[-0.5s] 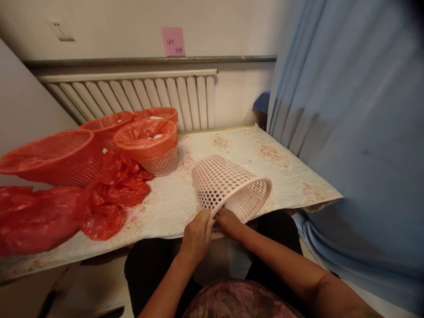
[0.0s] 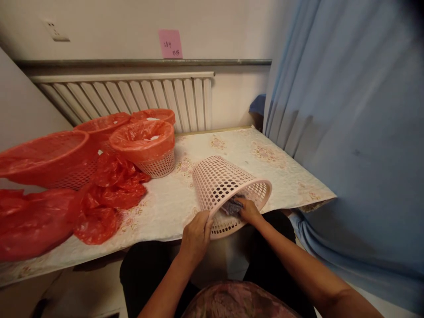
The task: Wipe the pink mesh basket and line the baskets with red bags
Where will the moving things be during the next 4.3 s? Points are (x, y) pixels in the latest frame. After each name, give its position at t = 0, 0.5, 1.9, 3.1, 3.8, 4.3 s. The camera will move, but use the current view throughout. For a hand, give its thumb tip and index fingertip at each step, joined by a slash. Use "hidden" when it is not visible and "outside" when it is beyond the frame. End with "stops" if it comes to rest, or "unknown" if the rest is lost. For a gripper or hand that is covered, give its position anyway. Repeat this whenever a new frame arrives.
pink mesh basket: (227, 190) (223, 193) (218, 191) (204, 191) (204, 193) (199, 193)
gray cleaning cloth: (233, 207) (275, 203) (233, 168) (240, 177) (234, 181) (237, 195)
left hand: (210, 220)/(212, 217) (212, 219)/(214, 217) (196, 220)/(188, 206) (187, 216)/(180, 206) (179, 215)/(179, 203) unknown
right hand: (240, 206)/(231, 199) (266, 210)/(260, 195) (238, 173)/(234, 172) (240, 178)/(240, 180) (239, 186)/(238, 183) (238, 193)/(238, 195)

